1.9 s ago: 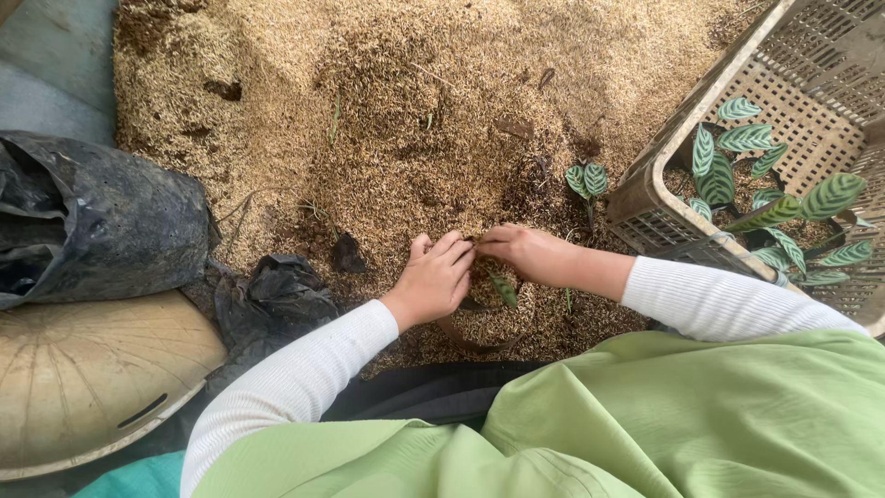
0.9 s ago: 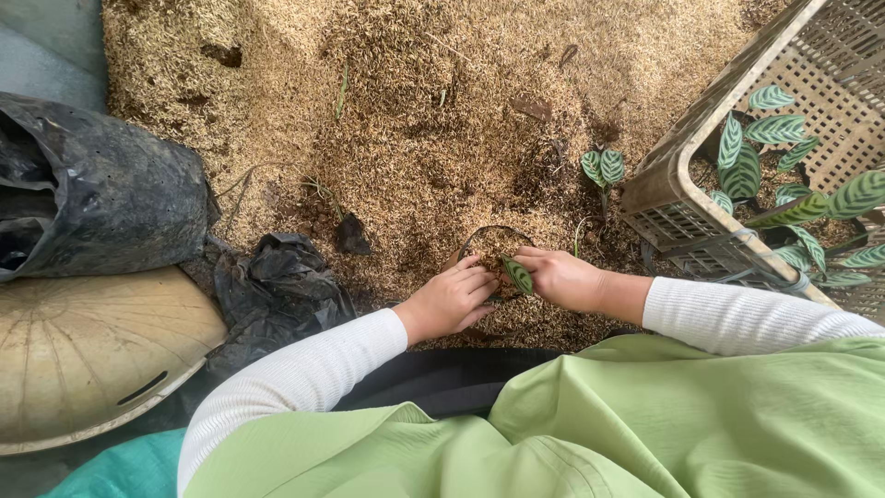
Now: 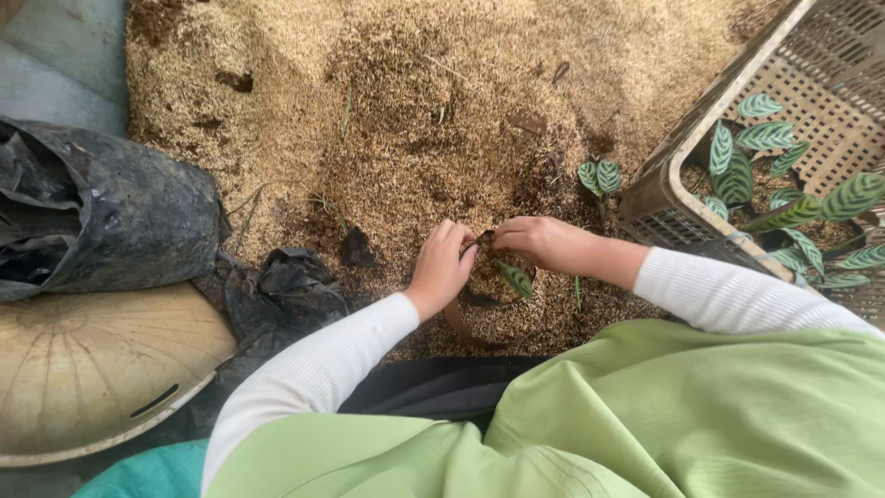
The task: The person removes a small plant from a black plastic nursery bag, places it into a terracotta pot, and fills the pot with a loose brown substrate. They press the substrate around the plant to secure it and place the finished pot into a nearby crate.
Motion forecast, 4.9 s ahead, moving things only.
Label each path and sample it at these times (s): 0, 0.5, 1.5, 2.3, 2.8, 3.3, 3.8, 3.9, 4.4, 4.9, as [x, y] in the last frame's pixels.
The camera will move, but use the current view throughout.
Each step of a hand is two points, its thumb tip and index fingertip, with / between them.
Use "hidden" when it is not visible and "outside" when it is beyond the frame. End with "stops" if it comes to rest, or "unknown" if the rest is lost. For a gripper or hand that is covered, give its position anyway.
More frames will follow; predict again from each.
black nursery bag with a single-leaf seedling: [495, 268] [493, 271] [495, 266] [479, 276] [487, 274] [486, 273] [477, 273] [476, 272] [484, 283] [482, 272]
left hand: [476, 248]/[469, 244] [468, 298]/[468, 296] [459, 270]/[465, 264] [482, 327]/[480, 295] [465, 297]/[469, 252] [479, 312]/[474, 284] [472, 313]/[476, 309] [471, 312]/[472, 308] [465, 303]/[465, 269] [469, 315]/[485, 296]
right hand: [524, 255]/[495, 245] [528, 214]/[515, 213] [498, 210]/[489, 190] [516, 295]/[501, 271] [513, 274]/[493, 252] [522, 300]/[508, 283] [518, 309]/[508, 302] [516, 299]/[505, 292] [511, 285]/[492, 273] [521, 302]/[504, 289]

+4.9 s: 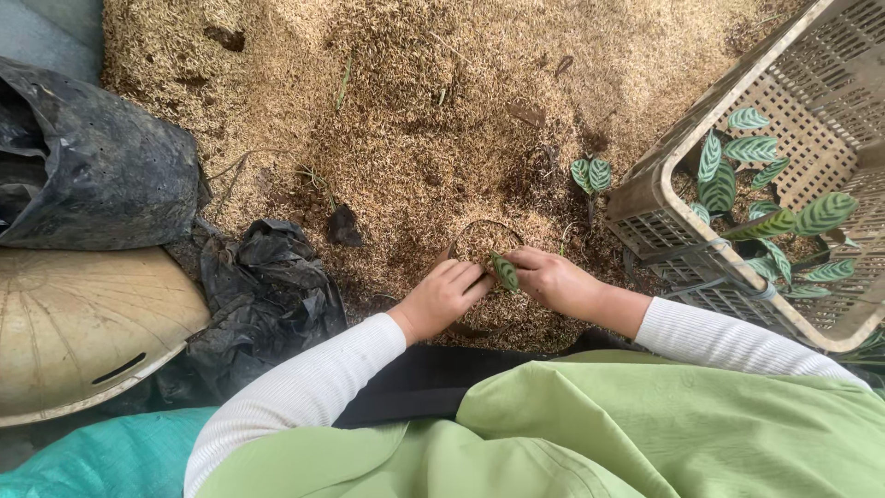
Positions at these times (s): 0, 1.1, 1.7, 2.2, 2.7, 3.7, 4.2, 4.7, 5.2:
left hand: [472, 295]/[490, 278] [472, 240]/[471, 233] [476, 293]/[484, 283] [486, 299]/[491, 293] [486, 308]/[493, 303] [455, 242]/[464, 220] [475, 312]/[482, 277] [467, 306]/[473, 298] [462, 267]/[472, 237]
right hand: [524, 287]/[509, 274] [501, 252]/[483, 243] [528, 284]/[518, 276] [525, 297]/[505, 291] [529, 305]/[521, 303] [506, 235]/[487, 215] [525, 280]/[510, 267] [521, 303]/[508, 293] [513, 256]/[498, 243]

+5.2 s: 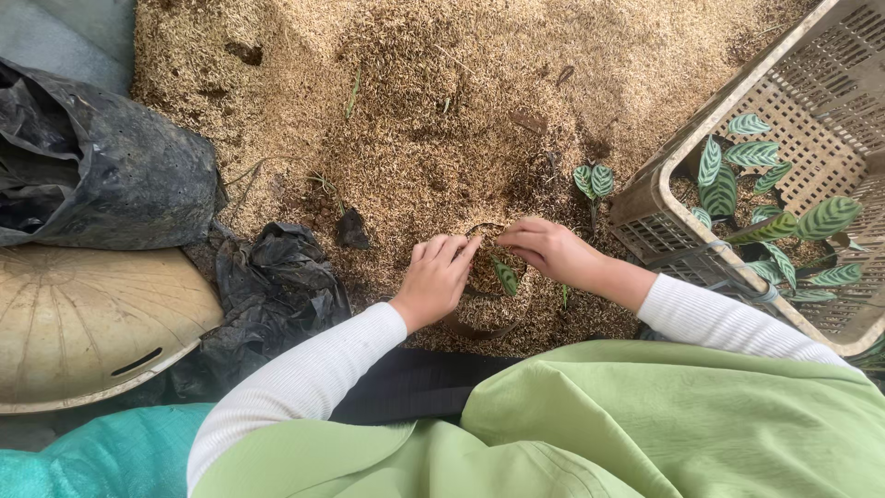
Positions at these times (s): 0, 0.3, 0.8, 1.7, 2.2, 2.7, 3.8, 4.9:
black nursery bag with a single-leaf seedling: [489, 261] [492, 268] [490, 261] [498, 259] [503, 269] [500, 261] [506, 278] [861, 132]
left hand: [466, 268]/[476, 238] [472, 267]/[482, 248] [477, 302]/[484, 278] [471, 270]/[483, 245] [476, 268]/[486, 247] [477, 287]/[468, 286] [473, 256]/[466, 255] [741, 162]/[724, 163]
right hand: [516, 257]/[501, 244] [514, 259]/[489, 246] [525, 296]/[522, 288] [521, 265]/[510, 257] [519, 256]/[503, 246] [538, 273]/[520, 272] [522, 272]/[502, 257] [873, 167]/[858, 154]

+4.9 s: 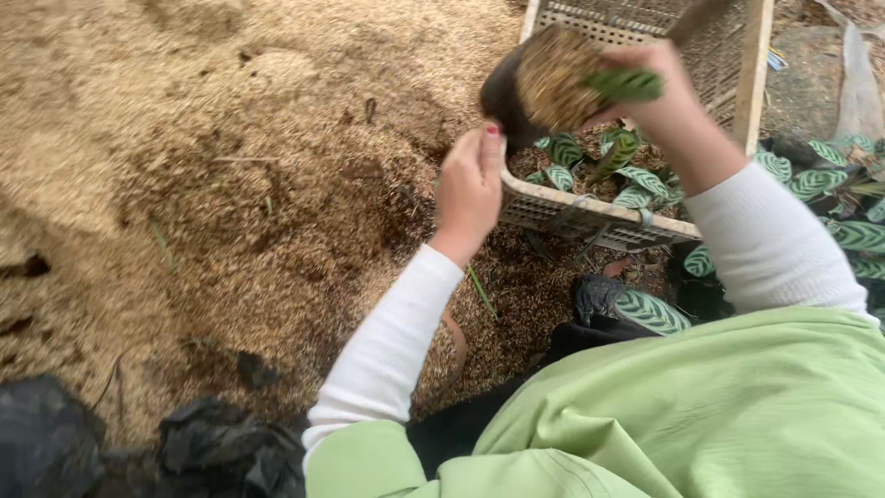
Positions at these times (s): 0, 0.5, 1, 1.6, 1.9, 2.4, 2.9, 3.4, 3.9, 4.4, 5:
black nursery bag with a single-leaf seedling: [549, 83] [691, 36] [671, 87] [634, 83] stops
small black plastic nursery bag: hidden hidden hidden hidden hidden hidden [171, 409] [232, 330] [299, 271] [298, 263] [325, 275]
left hand: [499, 136]/[495, 135] [574, 163]/[570, 138] [575, 163]/[576, 137] [571, 165]/[573, 140] [568, 167]/[569, 148] [284, 283]/[281, 282] [228, 417]/[216, 390] [179, 350]/[189, 348] [261, 287]/[230, 288] [291, 308]/[283, 300] [334, 326]/[327, 323]
right hand: [606, 76]/[592, 66] [746, 35]/[726, 42] [727, 93]/[709, 92] [677, 64]/[676, 62] [560, 59]/[551, 60] [401, 210]/[370, 207] [366, 311]/[367, 306] [342, 314]/[333, 303] [328, 276]/[337, 277] [351, 257]/[354, 256] [370, 249]/[383, 255]

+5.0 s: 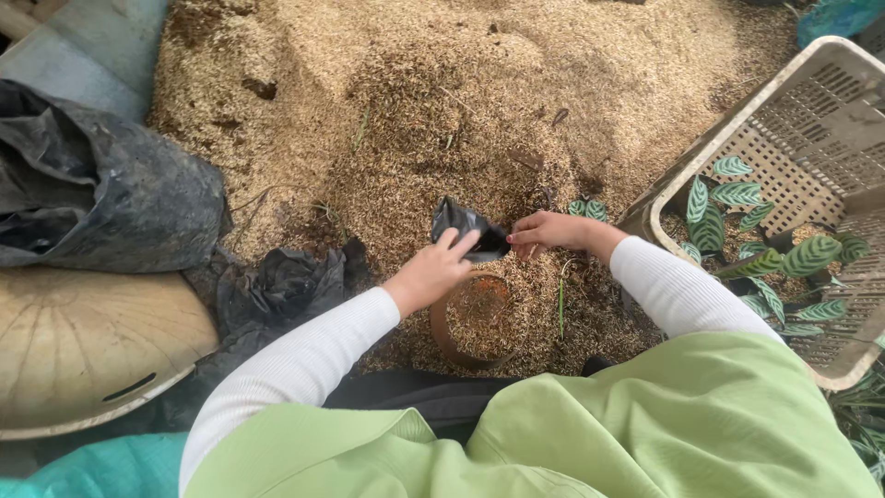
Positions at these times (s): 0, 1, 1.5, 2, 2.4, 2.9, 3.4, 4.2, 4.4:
small black plastic nursery bag: [469, 232] [479, 256] [485, 256] [483, 278] [471, 280] [481, 264] [488, 273] [482, 281] [480, 284]
flat brown piece of debris: [524, 158] [716, 44] hidden hidden hidden hidden hidden hidden hidden
left hand: [456, 272]/[453, 266] [442, 258]/[456, 235] [450, 271]/[464, 238] [449, 283]/[467, 259] [440, 284]/[459, 264] [447, 280]/[462, 249] [465, 286]/[474, 253] [488, 311]/[470, 271] [483, 302]/[468, 263]
right hand: [510, 236]/[511, 248] [692, 82]/[682, 82] [494, 200]/[497, 173] [423, 168]/[407, 153] [483, 241]/[461, 227] [469, 265]/[465, 225] [480, 195]/[487, 173] [486, 291]/[486, 238] [496, 294]/[481, 262]

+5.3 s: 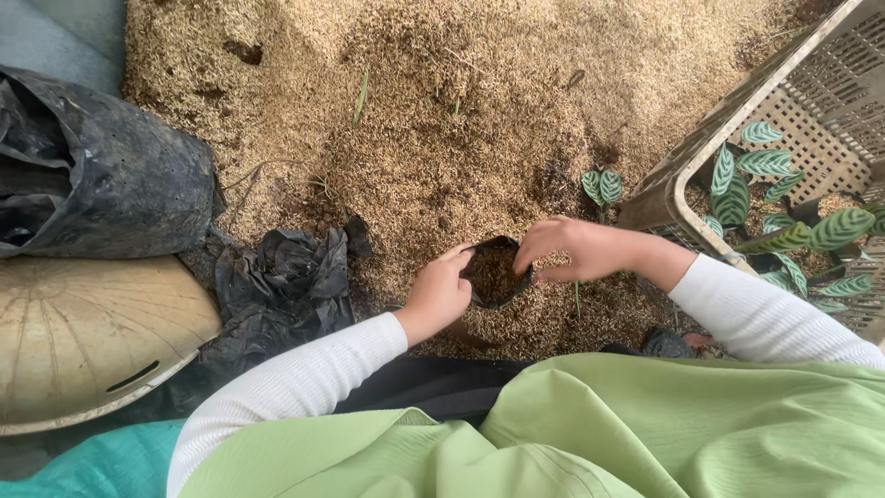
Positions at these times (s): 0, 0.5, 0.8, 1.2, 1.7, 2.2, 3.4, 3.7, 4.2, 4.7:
left hand: [456, 280]/[470, 254] [470, 274]/[488, 247] [474, 269]/[493, 239] [476, 268]/[485, 236] [473, 284]/[477, 242] [483, 275]/[482, 262] [481, 278]/[484, 267] [478, 274]/[498, 260] [476, 301]/[490, 276] [476, 312]/[474, 313]
right hand: [542, 267]/[526, 262] [477, 200]/[495, 172] [480, 234]/[480, 204] [489, 213]/[483, 194] [501, 288]/[489, 278] [518, 292]/[520, 292] [505, 315]/[491, 312] [508, 311]/[498, 304] [521, 286]/[514, 279] [509, 303]/[505, 299]

